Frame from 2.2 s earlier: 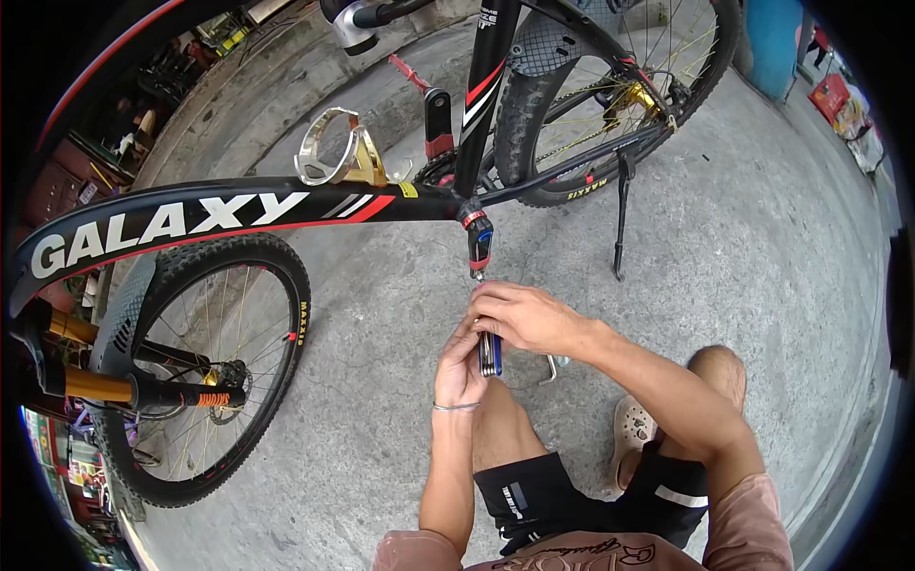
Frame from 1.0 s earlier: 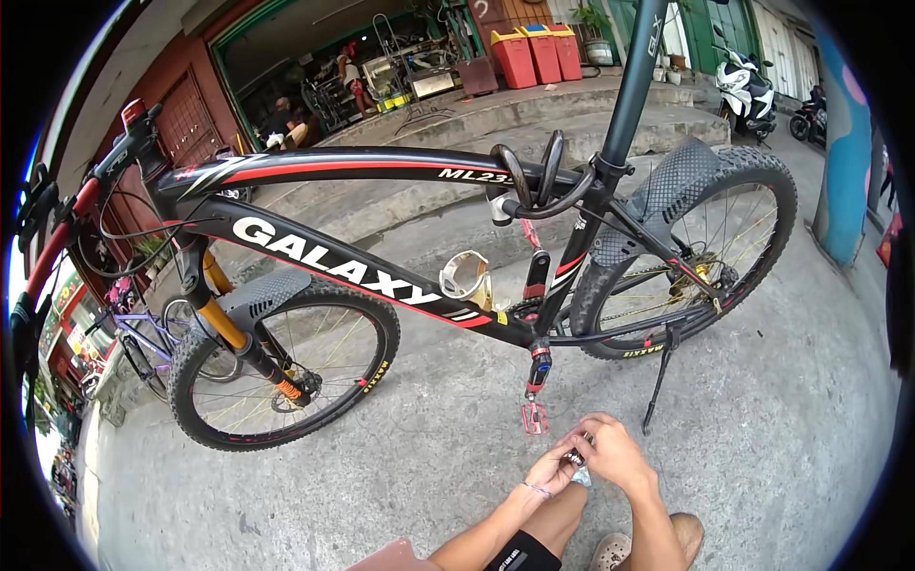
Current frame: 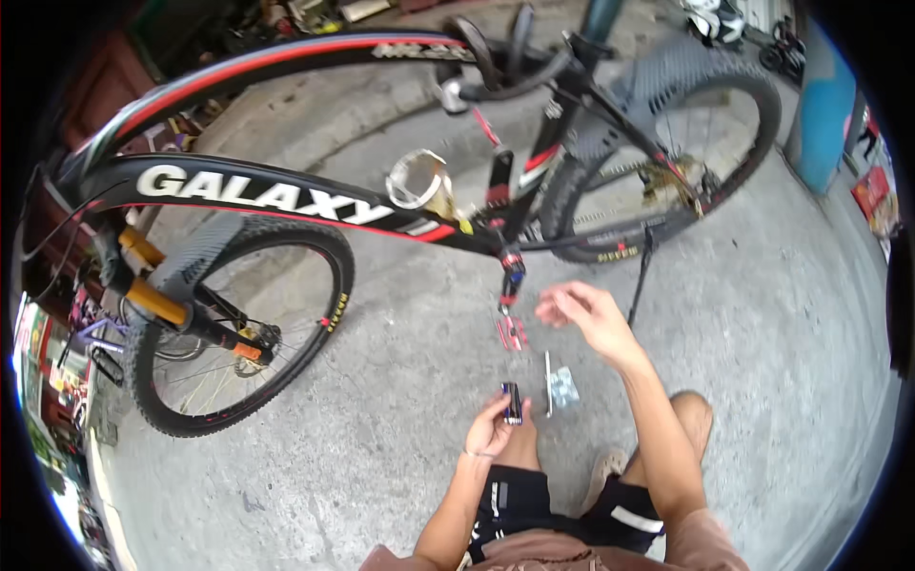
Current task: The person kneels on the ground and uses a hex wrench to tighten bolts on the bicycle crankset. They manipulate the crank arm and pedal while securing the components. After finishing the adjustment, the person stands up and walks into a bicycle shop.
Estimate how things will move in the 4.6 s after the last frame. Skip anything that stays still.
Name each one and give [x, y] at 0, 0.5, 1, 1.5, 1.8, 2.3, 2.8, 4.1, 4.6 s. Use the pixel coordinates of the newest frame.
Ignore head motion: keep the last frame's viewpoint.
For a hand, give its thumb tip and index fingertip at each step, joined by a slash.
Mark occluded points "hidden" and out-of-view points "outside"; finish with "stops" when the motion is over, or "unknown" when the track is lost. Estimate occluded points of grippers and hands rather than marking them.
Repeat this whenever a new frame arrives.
blue folding multi-tool: [512, 403] [540, 474] [554, 467] [540, 427] [521, 412] [507, 378] [510, 398] [530, 375] [472, 350]
small pale blue plastic packet: [563, 387] [559, 387] [566, 343] [579, 365] [586, 378] stops
left hand: [506, 397]/[510, 392] [540, 466]/[545, 453] [557, 456]/[561, 453] [539, 412]/[546, 409] [522, 402]/[526, 399] [508, 381]/[503, 366] [507, 376]/[506, 372] [517, 383]/[524, 366] [427, 309]/[426, 298]
right hand: [559, 295]/[546, 299] [562, 397]/[577, 389] [583, 342]/[585, 341] [541, 409]/[542, 388] [530, 421]/[522, 395] [531, 380]/[519, 358] [523, 390]/[521, 376] [557, 324]/[549, 325] [532, 352]/[520, 354]

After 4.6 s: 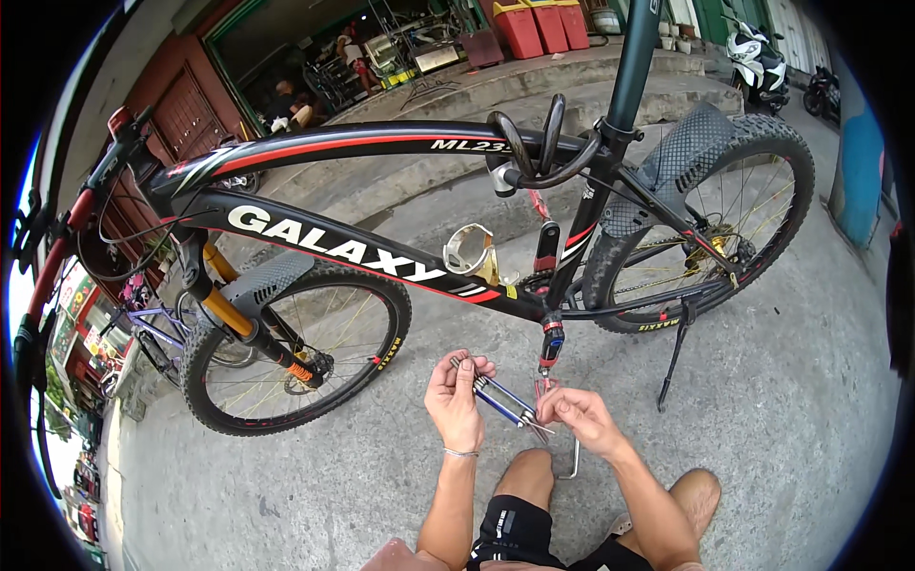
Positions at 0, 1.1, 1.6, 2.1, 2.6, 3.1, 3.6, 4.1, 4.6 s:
blue folding multi-tool: [503, 403] [571, 426] [552, 425] [553, 419] [527, 354] [519, 339] [529, 349] stops
left hand: [470, 363]/[470, 353] [568, 390]/[567, 377] [525, 378]/[532, 382] [543, 393]/[554, 397] [536, 345]/[536, 348] [540, 344]/[533, 340] [539, 339]/[527, 341] [531, 336]/[524, 342] [528, 332]/[526, 346]
right hand: [555, 411]/[545, 411] [569, 404]/[572, 389] [559, 424]/[552, 421] [552, 410]/[554, 404] [576, 356]/[573, 348] [568, 347]/[565, 322] [555, 353]/[565, 310] [550, 355]/[564, 314] [548, 363]/[563, 318]

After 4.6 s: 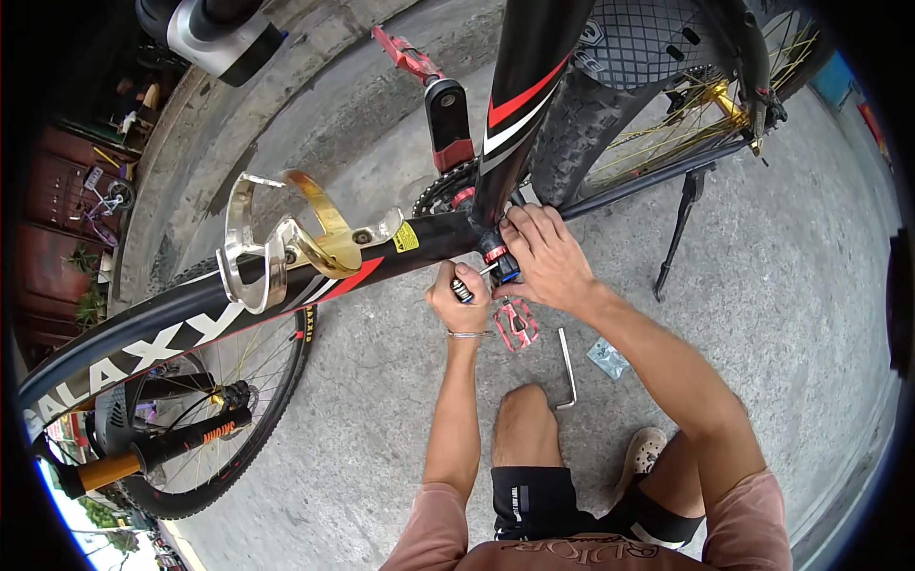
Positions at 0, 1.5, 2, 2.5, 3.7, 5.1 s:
blue folding multi-tool: [462, 290] [602, 375] [666, 307] [641, 302] [584, 254] [619, 306]
left hand: [459, 261]/[463, 278] [561, 376]/[556, 351] [499, 271]/[470, 259] [506, 269]/[494, 261] [487, 248]/[499, 269] [504, 238]/[510, 267]
right hand: [503, 297]/[508, 225] [567, 350]/[545, 363] [562, 259]/[555, 265] [541, 251]/[545, 263] [533, 241]/[518, 267] [541, 260]/[549, 246]

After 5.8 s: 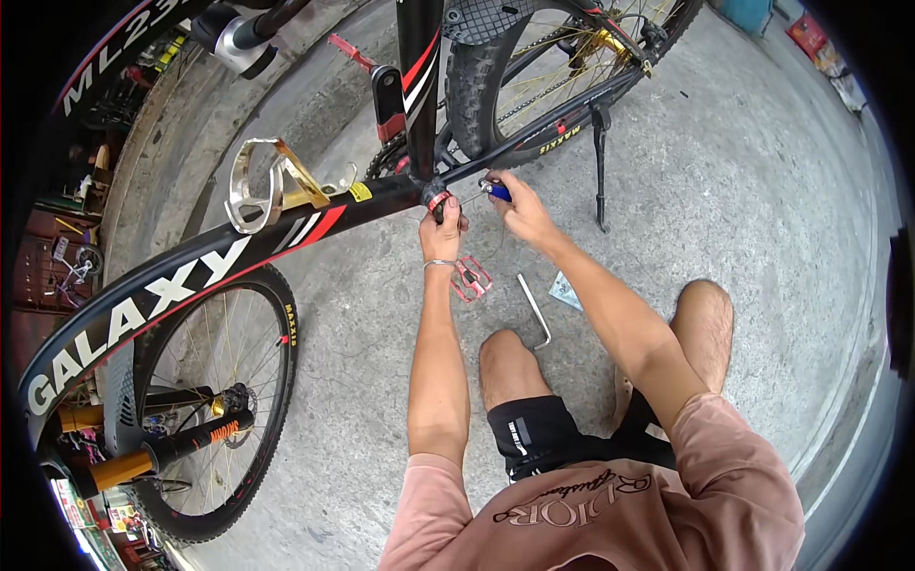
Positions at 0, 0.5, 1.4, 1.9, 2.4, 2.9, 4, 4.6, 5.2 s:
blue folding multi-tool: [496, 190] [480, 192] [564, 289] stops
large silver L-shaped hex wrench: [535, 310] [535, 310] [531, 306] [529, 281] [495, 273] [480, 258] [476, 261] [484, 257] [480, 245]
left hand: [450, 195]/[461, 217] [464, 216]/[450, 212] [460, 222]/[445, 216] [489, 250]/[484, 254] [464, 225]/[482, 211] [455, 231]/[434, 219] [485, 221]/[473, 219] [461, 223]/[456, 209] [459, 220]/[458, 215]
right hand: [499, 199]/[494, 179] [496, 192]/[484, 182] [545, 329]/[551, 322] [539, 305]/[552, 305] [515, 297]/[520, 286] [510, 290]/[517, 284] [498, 289]/[500, 263] [507, 275]/[511, 266] [503, 272]/[510, 251]

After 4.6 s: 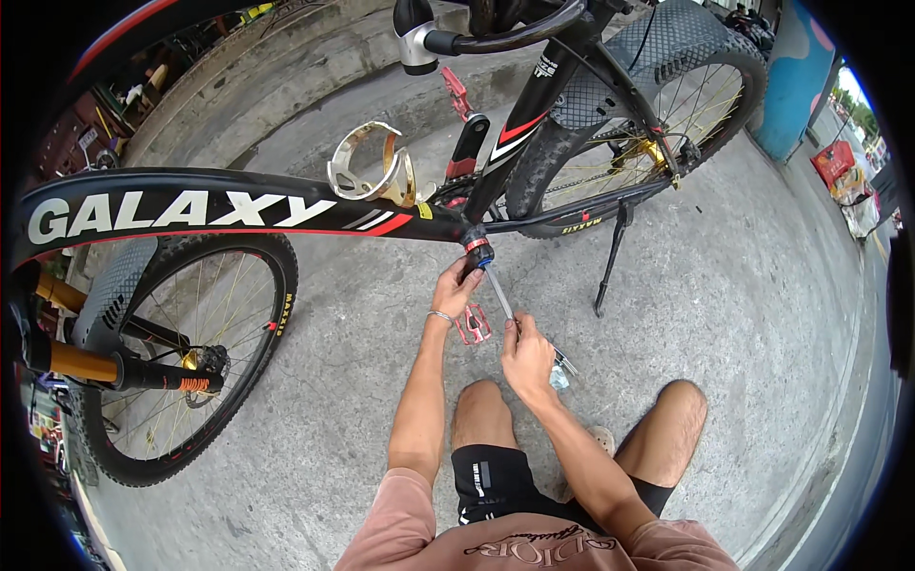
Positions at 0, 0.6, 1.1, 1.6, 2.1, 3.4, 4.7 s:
large silver L-shaped hex wrench: [502, 301] [499, 294] [497, 302] [501, 306] [504, 310] [504, 301] [553, 292]
black and red crank arm with pedal and chainring: [467, 147] [467, 147] [467, 147] [467, 147] [467, 147] [467, 147] [494, 132]
left hand: [480, 271]/[478, 257] [480, 268]/[478, 264] [474, 271]/[475, 265] [478, 269]/[478, 268] [480, 266]/[480, 266] [478, 269]/[477, 269] [481, 269]/[457, 264]
right hand: [513, 325]/[517, 319] [508, 323]/[517, 307] [520, 315]/[491, 313] [504, 371]/[505, 347] [516, 380]/[515, 373] [530, 353]/[541, 366] [504, 297]/[513, 298]

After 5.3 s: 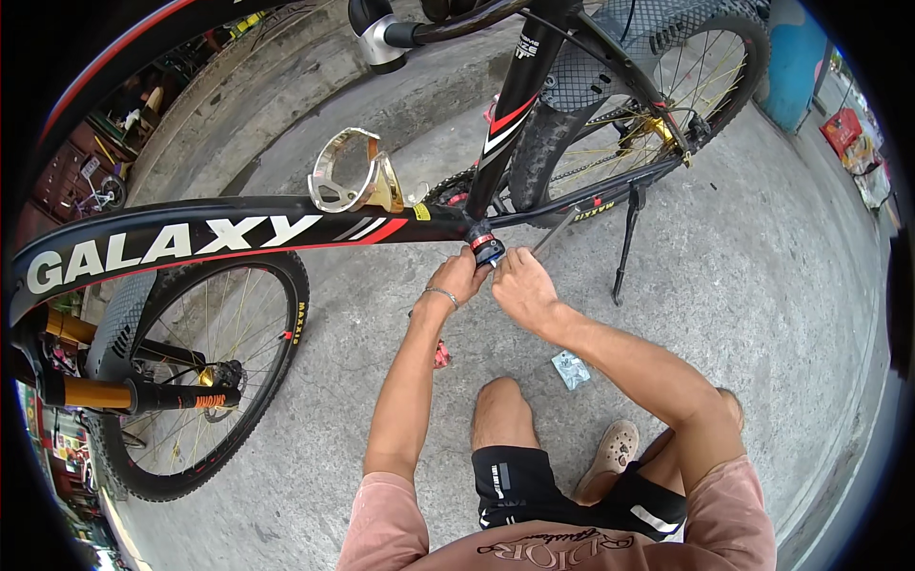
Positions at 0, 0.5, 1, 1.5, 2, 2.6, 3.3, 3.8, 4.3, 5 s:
large silver L-shaped hex wrench: [540, 246] [554, 255] [551, 249] [543, 257] [512, 274] [505, 277] [504, 280] [545, 287] [534, 256] [522, 250]
black and red crank arm with pedal and chainring: [489, 121] [489, 119] [488, 128] [487, 137] [485, 142] [487, 140] [488, 139] stops
right hand: [508, 287]/[510, 276] [498, 283]/[503, 272] [497, 281]/[504, 269] [500, 279]/[513, 281] [493, 278]/[509, 289] [497, 267]/[503, 284] [498, 265]/[501, 286] [505, 295]/[515, 302] [504, 283]/[511, 278] [502, 277]/[510, 279]

